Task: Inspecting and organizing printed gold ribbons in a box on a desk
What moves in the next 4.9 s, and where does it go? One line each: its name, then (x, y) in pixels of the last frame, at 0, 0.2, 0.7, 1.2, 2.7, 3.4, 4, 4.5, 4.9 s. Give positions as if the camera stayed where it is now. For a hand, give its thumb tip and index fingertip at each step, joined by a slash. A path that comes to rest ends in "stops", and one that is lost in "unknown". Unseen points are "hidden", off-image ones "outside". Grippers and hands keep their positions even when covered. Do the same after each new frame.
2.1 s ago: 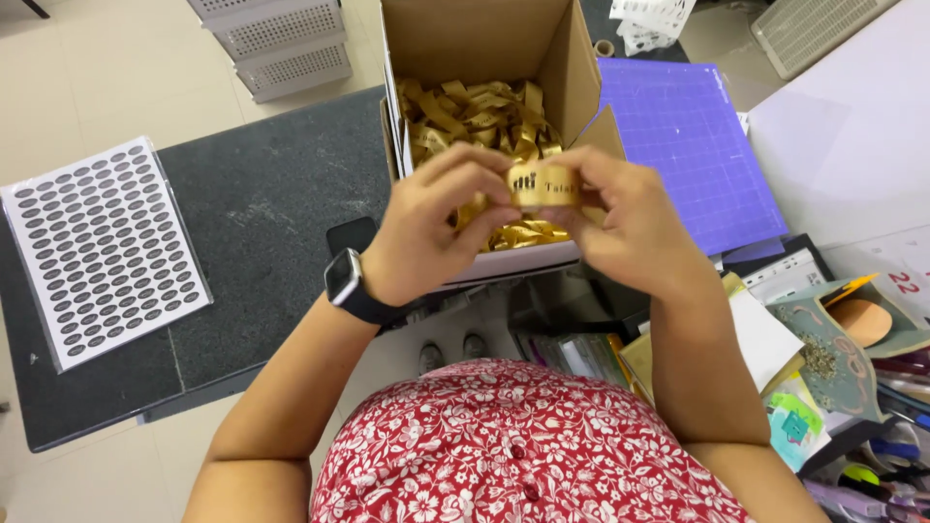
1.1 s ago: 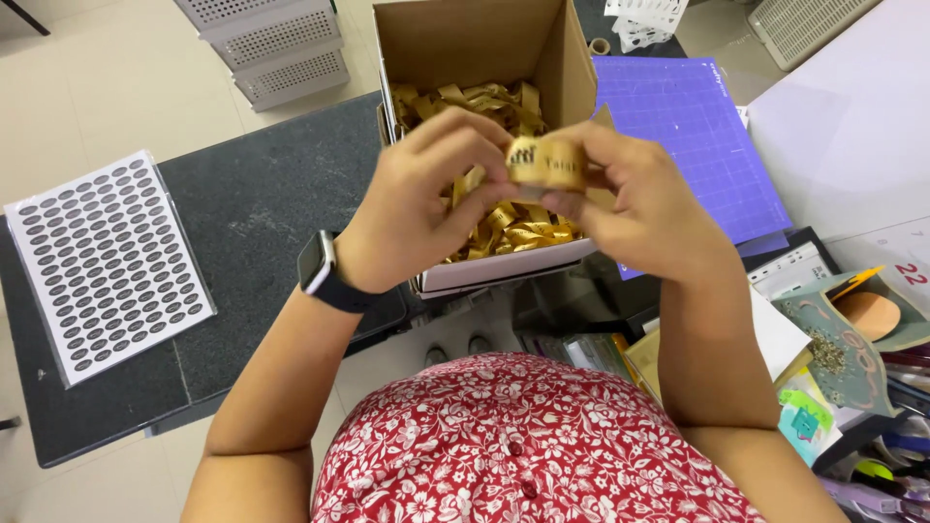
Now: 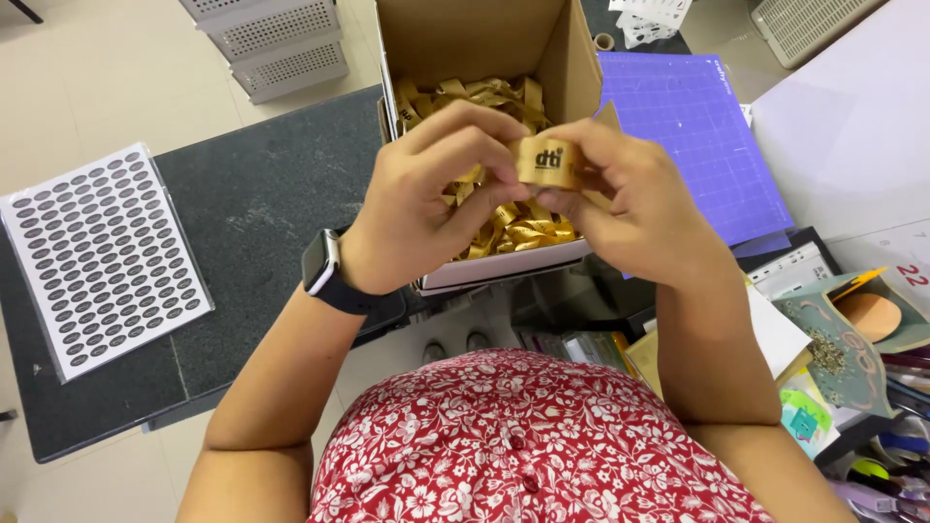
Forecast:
roll of printed gold ribbon: (549, 163) (552, 148) (584, 128) (544, 162) (553, 170) (546, 176) (554, 170) stops
left hand: (521, 177)/(506, 182) (537, 166)/(511, 163) (552, 148)/(523, 151) (511, 188)/(482, 183) (513, 200)/(492, 186) (514, 182)/(509, 195) (531, 191)/(505, 191) (537, 185)/(507, 187) (524, 195)/(490, 184)
right hand: (548, 197)/(535, 154) (546, 188)/(538, 139) (574, 168)/(578, 105) (552, 204)/(546, 155) (556, 212)/(569, 157) (539, 206)/(541, 178) (549, 203)/(548, 156) (545, 203)/(537, 156) (558, 209)/(572, 159)

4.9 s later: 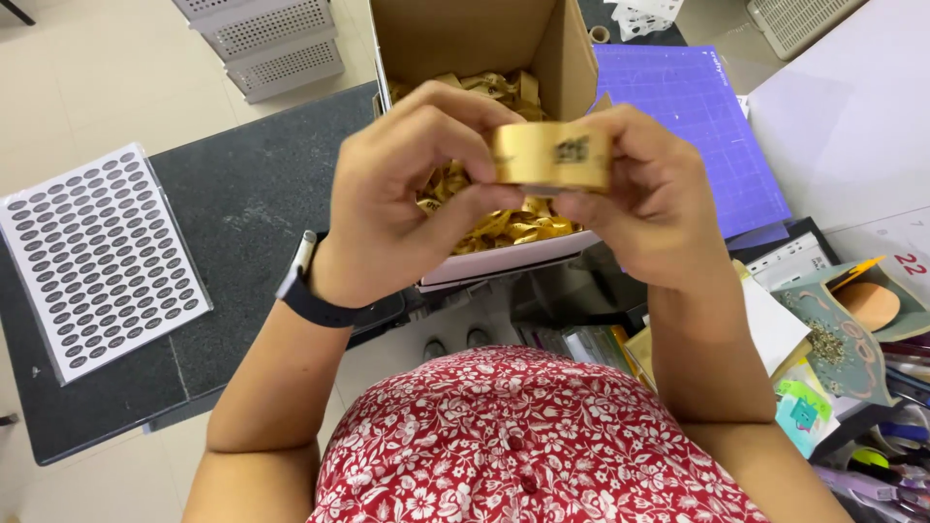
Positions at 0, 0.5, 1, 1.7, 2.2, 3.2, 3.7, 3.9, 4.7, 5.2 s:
roll of printed gold ribbon: (552, 157) (526, 179) (528, 190) (534, 133) (564, 128) (552, 143) (547, 158) (545, 169) (544, 184) (525, 157)
left hand: (521, 187)/(488, 176) (508, 200)/(485, 201) (509, 207)/(494, 213) (501, 155)/(486, 151) (533, 146)/(514, 143) (517, 167)/(490, 166) (516, 184)/(483, 179) (517, 192)/(497, 194) (519, 201)/(502, 206) (505, 172)/(485, 166)
right hand: (557, 202)/(570, 151) (533, 198)/(523, 154) (518, 208)/(511, 170) (529, 175)/(522, 130) (551, 171)/(544, 111) (565, 184)/(568, 137) (559, 196)/(565, 153) (539, 196)/(537, 154) (544, 218)/(535, 173) (528, 195)/(526, 141)

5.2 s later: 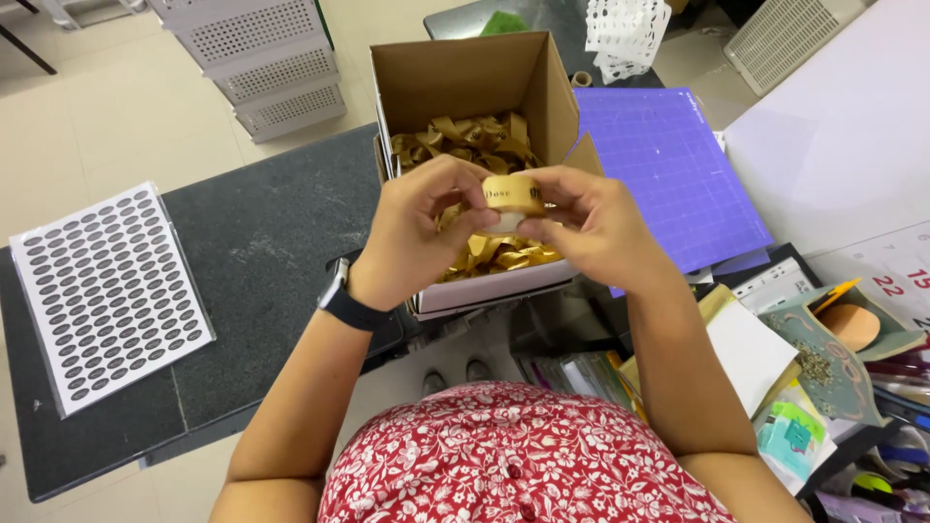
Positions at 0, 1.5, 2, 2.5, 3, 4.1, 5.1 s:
roll of printed gold ribbon: (513, 198) (527, 212) (509, 221) (514, 220) (519, 162) (547, 165) (522, 161)
left hand: (494, 211)/(476, 206) (497, 227)/(495, 231) (484, 232)/(473, 238) (489, 233)/(471, 235) (487, 181)/(465, 175) (518, 178)/(497, 176) (509, 180)/(491, 170)
right hand: (517, 231)/(514, 183) (528, 240)/(522, 211) (506, 245)/(496, 208) (519, 248)/(508, 220) (518, 201)/(513, 154) (551, 207)/(552, 166) (526, 193)/(531, 145)

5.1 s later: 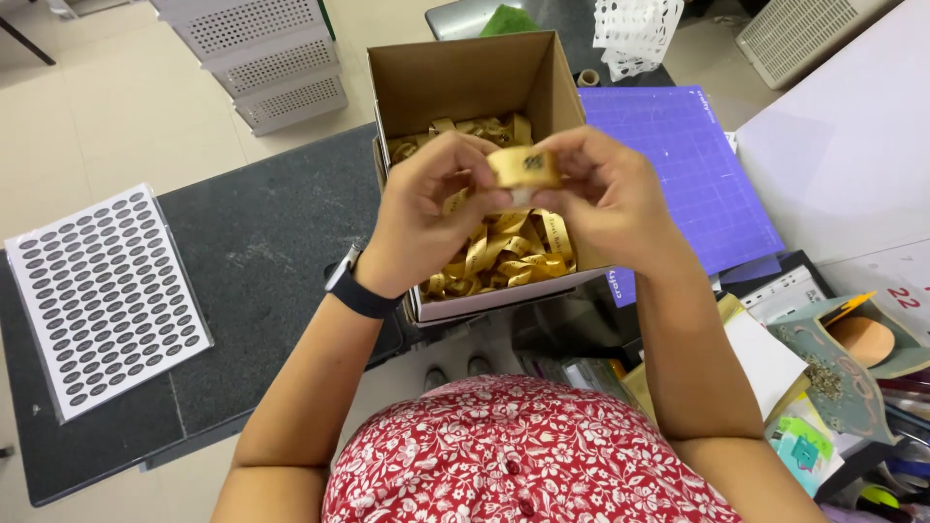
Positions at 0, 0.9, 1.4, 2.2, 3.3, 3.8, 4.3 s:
roll of printed gold ribbon: (523, 170) (531, 160) (536, 167) (527, 205) (533, 229) (794, 133) outside
left hand: (509, 192)/(490, 182) (498, 181)/(472, 182) (504, 194)/(471, 190) (502, 223)/(475, 230) (511, 248)/(491, 244) (425, 174)/(450, 157) (334, 85)/(338, 54)
right hand: (527, 202)/(533, 152) (537, 197)/(529, 145) (543, 206)/(542, 145) (533, 240)/(519, 189) (534, 258)/(534, 219) (809, 186)/(800, 136) outside/(911, 164)

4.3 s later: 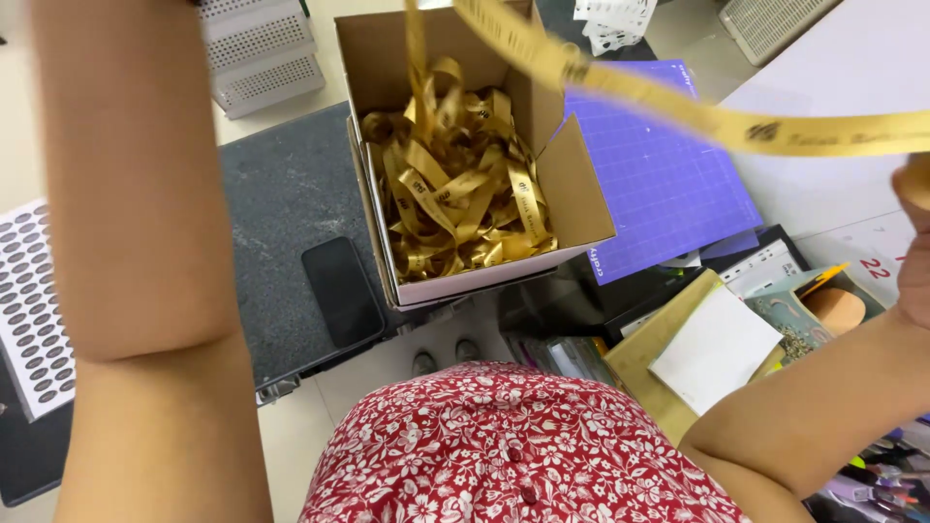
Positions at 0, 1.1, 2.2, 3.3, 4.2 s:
roll of printed gold ribbon: (918, 177) (575, 172) (503, 192) (493, 199) (492, 207)
left hand: (303, 51)/(306, 18) (446, 162)/(420, 186) (469, 204)/(458, 195) (463, 210)/(447, 205) (462, 232)/(438, 226)
right hand: (905, 179)/(885, 126) (593, 191)/(572, 163) (519, 220)/(508, 187) (505, 224)/(502, 164) (498, 246)/(490, 203)

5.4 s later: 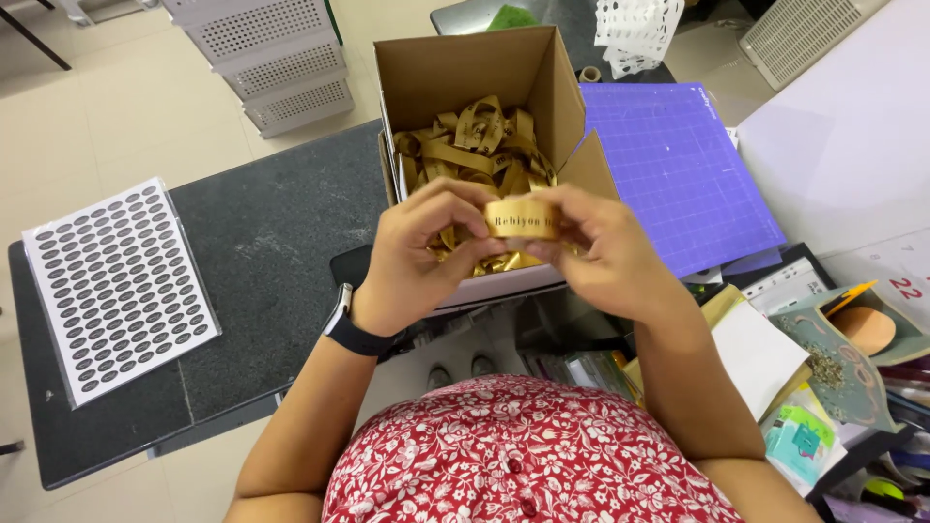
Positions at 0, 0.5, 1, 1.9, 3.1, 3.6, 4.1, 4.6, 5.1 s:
roll of printed gold ribbon: (522, 221) (528, 192) (529, 187) (529, 160) (530, 187) (537, 179) (545, 193) (545, 194) (535, 197)
left hand: (499, 235)/(477, 229) (501, 200)/(483, 203) (501, 193)/(485, 196) (493, 184)/(468, 177) (508, 211)/(488, 207) (502, 203)/(483, 196) (514, 215)/(491, 206) (508, 228)/(480, 216) (503, 217)/(488, 216)
right hand: (529, 244)/(523, 205) (532, 222)/(524, 181) (532, 218)/(522, 173) (539, 196)/(541, 156) (539, 229)/(533, 181) (544, 220)/(541, 168) (550, 232)/(549, 183) (552, 240)/(552, 195) (539, 228)/(542, 181)

